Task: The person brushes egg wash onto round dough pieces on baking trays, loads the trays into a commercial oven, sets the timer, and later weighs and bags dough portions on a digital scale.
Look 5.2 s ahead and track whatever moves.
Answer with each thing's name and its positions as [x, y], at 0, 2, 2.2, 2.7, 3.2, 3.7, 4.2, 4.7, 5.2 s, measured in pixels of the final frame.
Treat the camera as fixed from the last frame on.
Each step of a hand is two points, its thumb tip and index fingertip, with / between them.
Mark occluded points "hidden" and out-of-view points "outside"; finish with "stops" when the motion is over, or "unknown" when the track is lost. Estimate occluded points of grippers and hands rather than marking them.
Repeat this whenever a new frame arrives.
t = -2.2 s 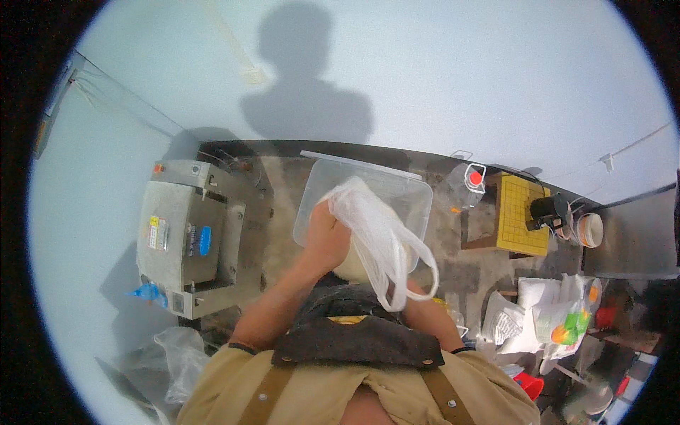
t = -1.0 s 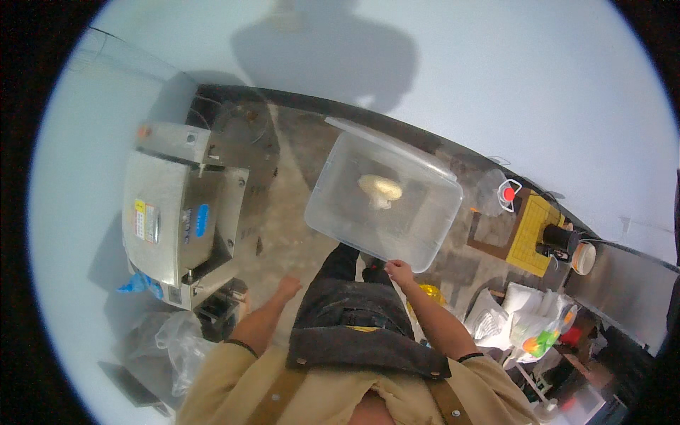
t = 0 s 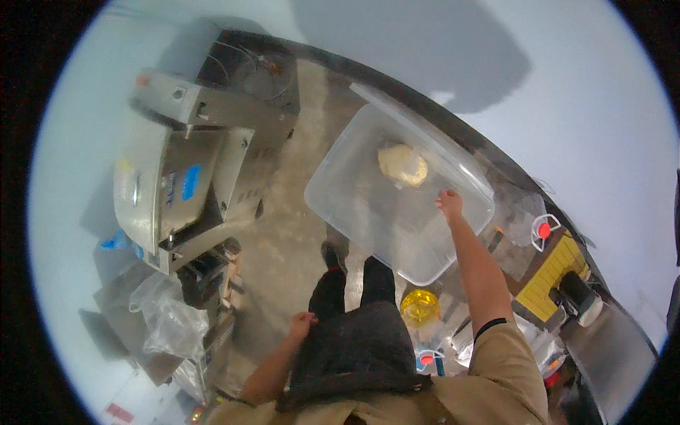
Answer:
translucent plastic bin lid: [430, 138] [424, 139] [397, 173] [396, 203] [397, 202] hidden hidden hidden hidden
left hand: [311, 312]/[315, 315] [349, 281]/[345, 280] [344, 288]/[343, 287] [332, 293]/[335, 295] [319, 324]/[322, 323] [315, 388]/[319, 386] [310, 392]/[313, 390] [271, 398]/[273, 397] [235, 407]/[236, 406]
right hand: [441, 190]/[438, 195] [458, 156]/[451, 160] [438, 235]/[430, 237] [401, 262]/[390, 261] [385, 272]/[379, 274] [307, 320]/[313, 317] [245, 341]/[243, 339] [211, 375]/[212, 373] [187, 361]/[184, 356]

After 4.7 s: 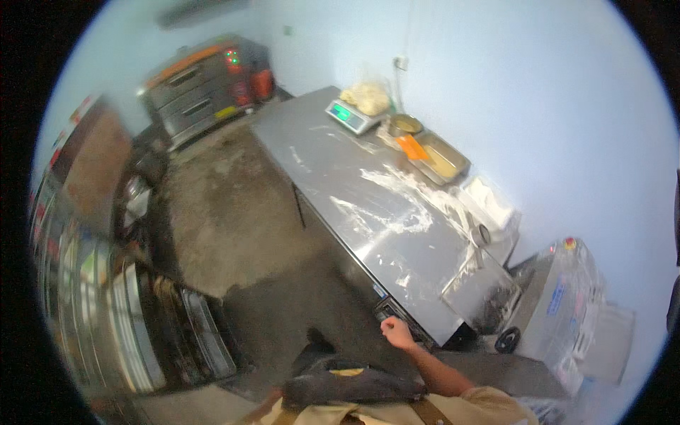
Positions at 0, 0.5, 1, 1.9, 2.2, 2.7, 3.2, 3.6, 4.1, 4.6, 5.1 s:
metal ring cutters with flat metal strip: [480, 236] [480, 236] [481, 239] [381, 159] [377, 142] [387, 148] [388, 143] stops
orange plastic dough scraper: [412, 148] [412, 148] [412, 148] [412, 148] [412, 148] [412, 148] [414, 151] [389, 175] [386, 229] [347, 212] [420, 189]
left hand: [286, 381]/[288, 383] [243, 239]/[243, 243] [254, 225]/[253, 230] [284, 202]/[283, 207] [278, 204]/[276, 210] [273, 196]/[272, 201] [269, 197]/[269, 200] [271, 197]/[271, 203] [270, 203]/[269, 208] [251, 234]/[250, 238] [245, 231]/[246, 237]
right hand: [383, 324]/[383, 325] [407, 267]/[417, 267] [475, 243]/[487, 243] [375, 168]/[375, 166] [373, 151]/[372, 149] [383, 158]/[384, 153] [411, 163]/[418, 155] [386, 194]/[395, 184] [389, 246]/[399, 233] [354, 228]/[359, 225] [410, 200]/[419, 200]

